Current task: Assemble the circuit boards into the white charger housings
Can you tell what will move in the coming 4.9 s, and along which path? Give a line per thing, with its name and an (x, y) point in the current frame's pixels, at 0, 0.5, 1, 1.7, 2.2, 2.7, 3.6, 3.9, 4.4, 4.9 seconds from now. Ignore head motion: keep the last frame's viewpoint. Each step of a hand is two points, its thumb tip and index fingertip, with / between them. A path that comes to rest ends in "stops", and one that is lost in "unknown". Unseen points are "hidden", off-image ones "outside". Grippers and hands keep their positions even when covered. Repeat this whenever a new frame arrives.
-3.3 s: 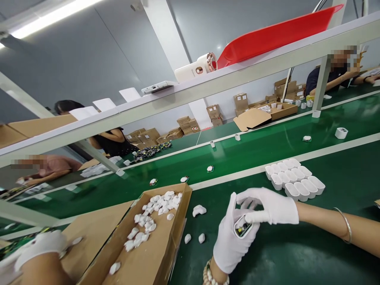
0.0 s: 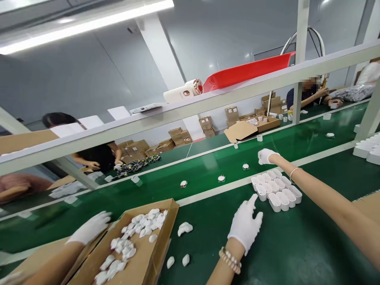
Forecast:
white charger housing: hidden (244, 223) (210, 220) (205, 214) (204, 214) (214, 216) (212, 235) (217, 237) (218, 235) (225, 237)
small circuit board with white pad: (221, 178) (221, 178) (218, 187) (208, 211) (209, 212) (218, 216) (215, 234) (219, 237) (217, 235) (226, 237)
left hand: (260, 216)/(257, 197) (253, 217)/(252, 227) (229, 217)/(221, 203) (227, 218)/(220, 202) (228, 218)/(219, 202) (232, 223)/(223, 204) (236, 234)/(220, 202) (239, 237)/(227, 206) (244, 240)/(217, 201) (251, 247)/(224, 203)

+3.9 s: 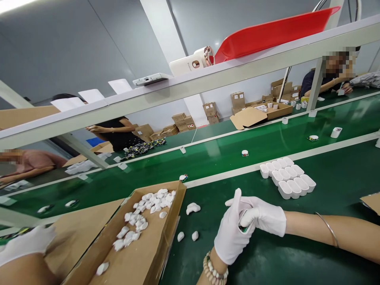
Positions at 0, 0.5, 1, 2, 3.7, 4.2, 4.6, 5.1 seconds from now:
white charger housing: (244, 222) (243, 220) (251, 222) (247, 213) (287, 147) stops
white charger housing: hidden hidden hidden hidden hidden hidden (229, 190) (229, 198)
small circuit board with white pad: (244, 222) (242, 220) (250, 223) (246, 214) hidden hidden hidden hidden
small circuit board with white pad: (183, 177) (183, 177) (183, 177) (183, 177) hidden (251, 155) (247, 175) (238, 198)
left hand: (248, 220)/(236, 190) (255, 223)/(226, 185) (261, 230)/(233, 187) (255, 218)/(226, 184) (273, 185)/(268, 174) (269, 181)/(265, 178) (234, 197)/(235, 196) (234, 200)/(228, 187)
right hand: (243, 228)/(227, 212) (245, 216)/(241, 210) (238, 216)/(243, 218) (244, 227)/(239, 216) unknown

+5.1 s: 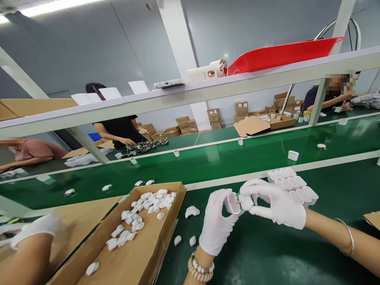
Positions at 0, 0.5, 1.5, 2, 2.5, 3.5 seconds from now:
white charger housing: (232, 203) (233, 205) (234, 206) (242, 234) (245, 233) (250, 236)
small circuit board with white pad: (245, 202) (244, 204) (242, 208) (244, 232) (244, 233) (247, 238)
left hand: (237, 206)/(231, 192) (239, 207)/(234, 195) (238, 209)/(236, 199) (253, 226)/(253, 225) (252, 230)/(251, 223) (262, 244)/(258, 248)
right hand: (250, 209)/(241, 199) (250, 210)/(244, 202) (246, 215)/(242, 214) (246, 254)/(237, 230) (242, 249)/(227, 206) (246, 236)/(248, 224)

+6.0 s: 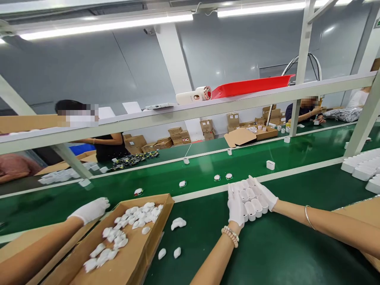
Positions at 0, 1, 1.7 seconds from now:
white charger housing: hidden (219, 222) (205, 218)
small circuit board with white pad: (229, 176) (241, 173) (212, 205)
cluster of white charger housings: (251, 199) (222, 206) (222, 206)
right hand: (249, 177)/(239, 186) (237, 168)/(238, 167) (218, 215)/(213, 200)

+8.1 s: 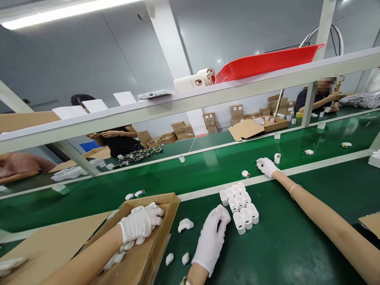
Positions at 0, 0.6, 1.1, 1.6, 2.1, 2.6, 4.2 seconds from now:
white charger housing: (224, 215) (217, 220) (212, 223) (212, 224) (214, 226) (220, 238) (227, 265)
small circuit board with white pad: (259, 164) (226, 201) (219, 221) (220, 222) (220, 225) (222, 236) (226, 266)
left hand: (225, 218)/(228, 215) (218, 222)/(210, 209) (217, 225)/(212, 212) (216, 227)/(212, 213) (218, 230)/(213, 214) (227, 238)/(223, 217) (238, 255)/(225, 219)
right hand: (255, 164)/(256, 163) (232, 210)/(222, 191) (229, 225)/(226, 232) (228, 226)/(228, 234) (225, 233)/(226, 236) (219, 255)/(205, 223) (227, 264)/(228, 249)

